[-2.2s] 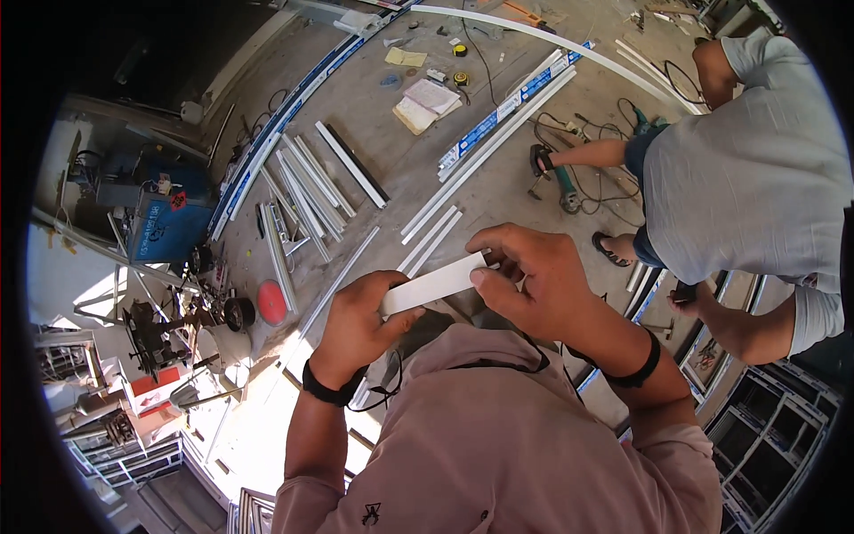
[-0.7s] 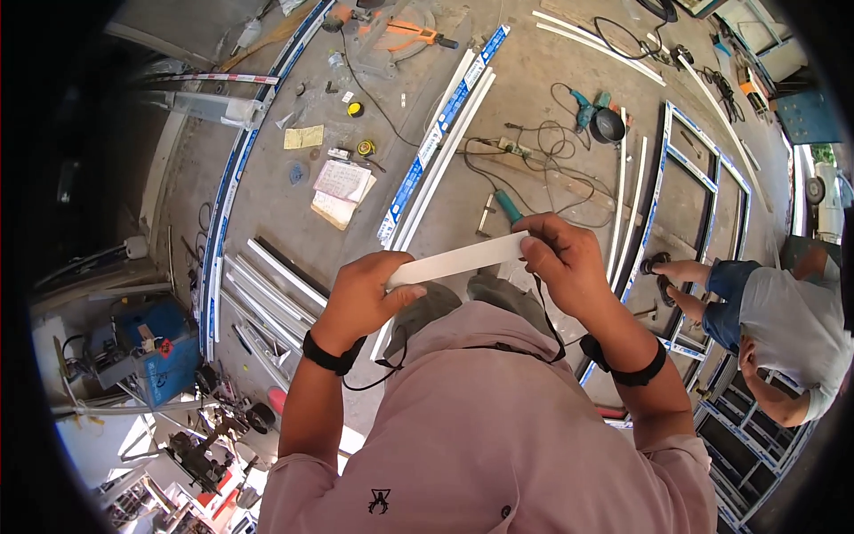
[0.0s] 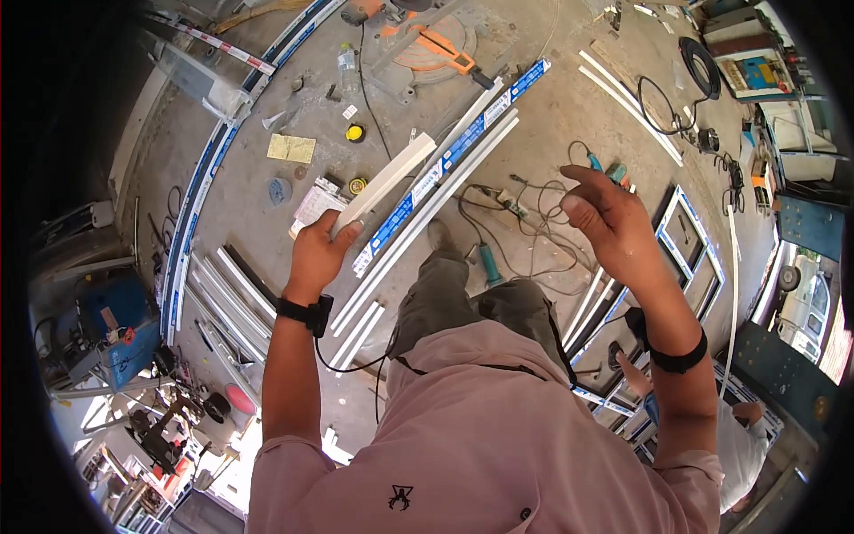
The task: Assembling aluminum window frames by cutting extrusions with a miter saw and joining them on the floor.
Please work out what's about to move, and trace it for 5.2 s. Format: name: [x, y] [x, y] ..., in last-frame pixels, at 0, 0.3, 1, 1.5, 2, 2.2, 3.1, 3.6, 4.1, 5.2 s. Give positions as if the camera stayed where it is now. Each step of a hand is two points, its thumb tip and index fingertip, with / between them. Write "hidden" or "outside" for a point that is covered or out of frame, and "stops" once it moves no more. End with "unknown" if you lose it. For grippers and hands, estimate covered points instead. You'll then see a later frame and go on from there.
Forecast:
short white profile strip: [384, 183] [354, 134] [408, 144] [408, 141] [402, 96] [406, 85] [398, 82] [404, 74] stops
orange and grey miter saw head: [407, 7] [407, 7] [407, 7] [407, 7] outside stops
left hand: [364, 226]/[352, 221] [342, 169]/[327, 174] [411, 168]/[397, 182] [411, 160]/[400, 173] [402, 113]/[391, 125] [403, 102]/[391, 111] [392, 95]/[375, 106] [398, 87]/[378, 96] [402, 82]/[378, 95] [403, 79]/[373, 96]
right hand: [574, 199]/[577, 172] [593, 36]/[589, 24] outside outside outside stops

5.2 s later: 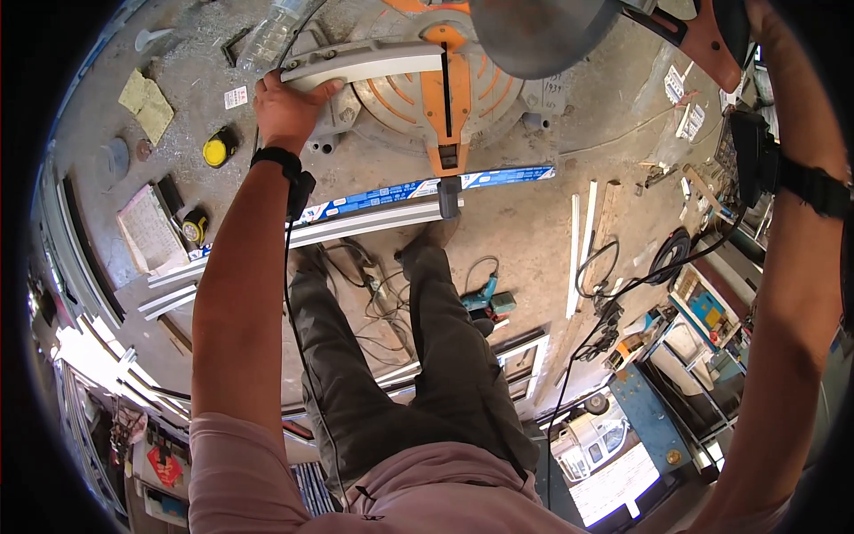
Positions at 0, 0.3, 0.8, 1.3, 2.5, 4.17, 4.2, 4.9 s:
short white profile strip: [367, 68] [372, 68] [372, 71] [378, 66] [367, 63] [337, 70] [338, 70] [349, 68]
orange and grey miter saw head: [602, 13] [603, 13] [603, 7] [600, 52] [557, 126] [564, 140] stops

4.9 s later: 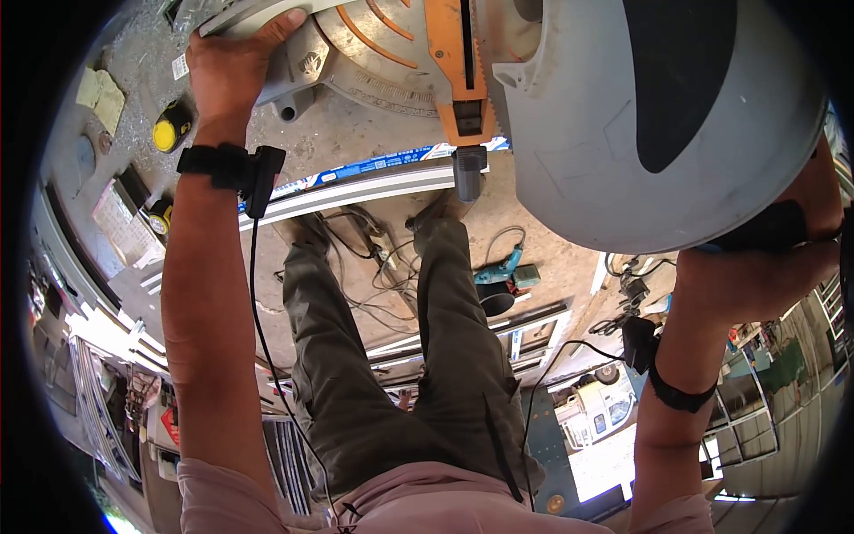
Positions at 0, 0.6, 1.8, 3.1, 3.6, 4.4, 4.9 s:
short white profile strip: [314, 4] [311, 5] outside outside outside outside outside
orange and grey miter saw head: [654, 117] [651, 124] [667, 141] [664, 124] [682, 105] [655, 108] [639, 110]
left hand: [309, 19]/[248, 18] [307, 18]/[251, 12] [305, 19]/[245, 10] [302, 22]/[241, 15] [304, 27]/[225, 32] [304, 29]/[231, 23] [302, 26]/[229, 25]
right hand: [849, 274]/[793, 128] [851, 262]/[800, 127] [798, 337]/[802, 228] [842, 245]/[797, 126] unknown

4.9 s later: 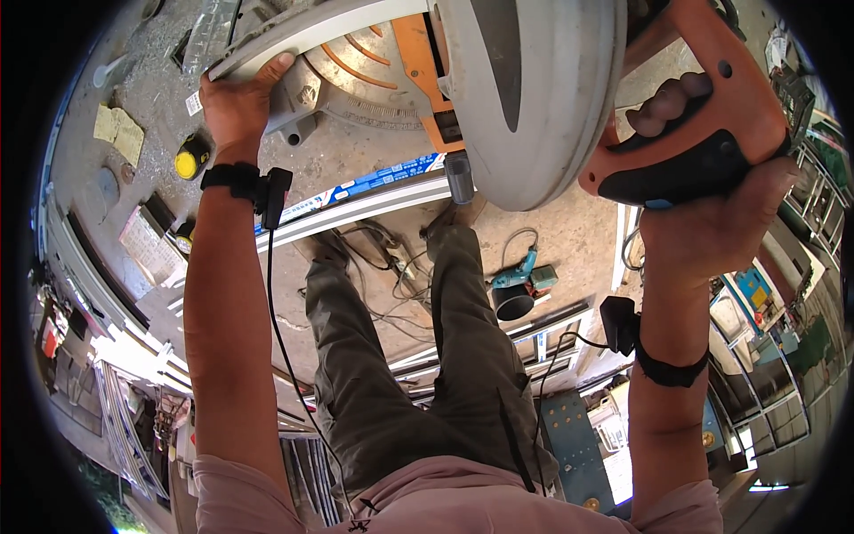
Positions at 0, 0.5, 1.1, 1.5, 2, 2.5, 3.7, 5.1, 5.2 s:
short white profile strip: [320, 29] [319, 30] [320, 30] [323, 26] [269, 129] [233, 380] [657, 425] [609, 417] [604, 420]
orange and grey miter saw head: [563, 91] [558, 89] [540, 91] [519, 90] outside outside hidden hidden hidden
left hand: [298, 63]/[233, 66] [298, 62]/[233, 66] [299, 61]/[236, 64] [303, 58]/[235, 64] [230, 184]/[223, 180] [186, 435]/[187, 405] [687, 427]/[693, 419] [688, 358]/[687, 350] [684, 359]/[684, 352]
right hand: [808, 188]/[702, 76] [788, 194]/[686, 87] [745, 204]/[655, 101] [689, 197]/[618, 105] unknown

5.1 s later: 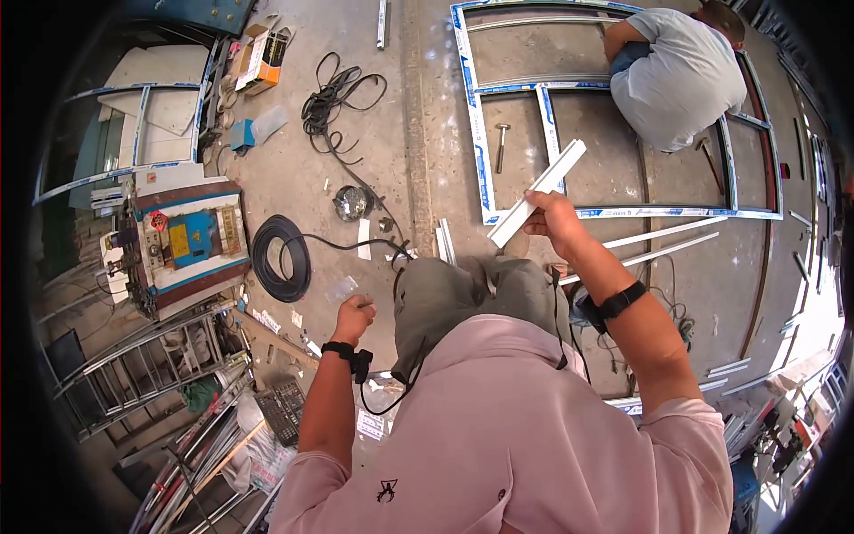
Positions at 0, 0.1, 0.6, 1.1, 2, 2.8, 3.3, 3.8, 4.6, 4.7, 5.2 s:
short white profile strip: [536, 194] [546, 176] [546, 136] [497, 72] [502, 98] [506, 104] [504, 100] stops
left hand: [380, 308]/[378, 301] [371, 286]/[370, 279] [384, 103]/[386, 97] [318, 105]/[317, 104] [405, 54]/[407, 55] [407, 43]/[409, 44] [408, 41]/[410, 41] [410, 38]/[412, 38] [416, 38]/[414, 39] stops
right hand: [536, 192]/[529, 200] [546, 174]/[539, 186] [552, 133]/[544, 142] [493, 73]/[490, 84] [493, 96]/[496, 106] [497, 101]/[500, 108] [499, 98]/[501, 107] [499, 101]/[501, 108] [497, 94]/[499, 103] stops

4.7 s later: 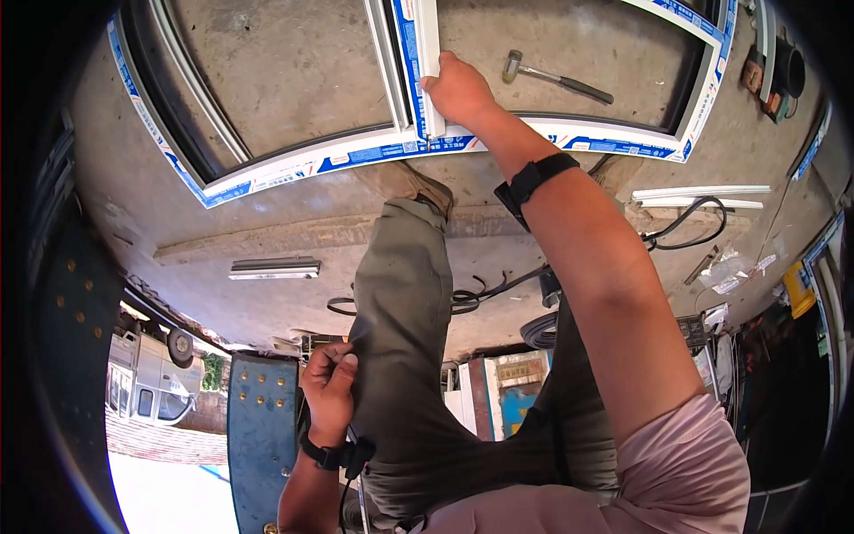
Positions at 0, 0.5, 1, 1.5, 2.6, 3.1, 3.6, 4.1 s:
short white profile strip: [428, 57] [430, 66] [416, 62] [417, 119] [685, 302] [772, 279] [768, 461] hidden
left hand: [356, 356]/[356, 350] [354, 357]/[352, 349] [351, 355]/[349, 347] [353, 341]/[353, 335] [632, 413]/[630, 378] [694, 424]/[708, 396] [755, 479]/[783, 437] unknown
right hand: [429, 81]/[447, 70] [426, 81]/[447, 65] [425, 77]/[440, 60] [427, 150]/[447, 121] [674, 332]/[690, 297] [750, 318]/[765, 289] [747, 466]/[773, 449] [827, 412]/[828, 390]

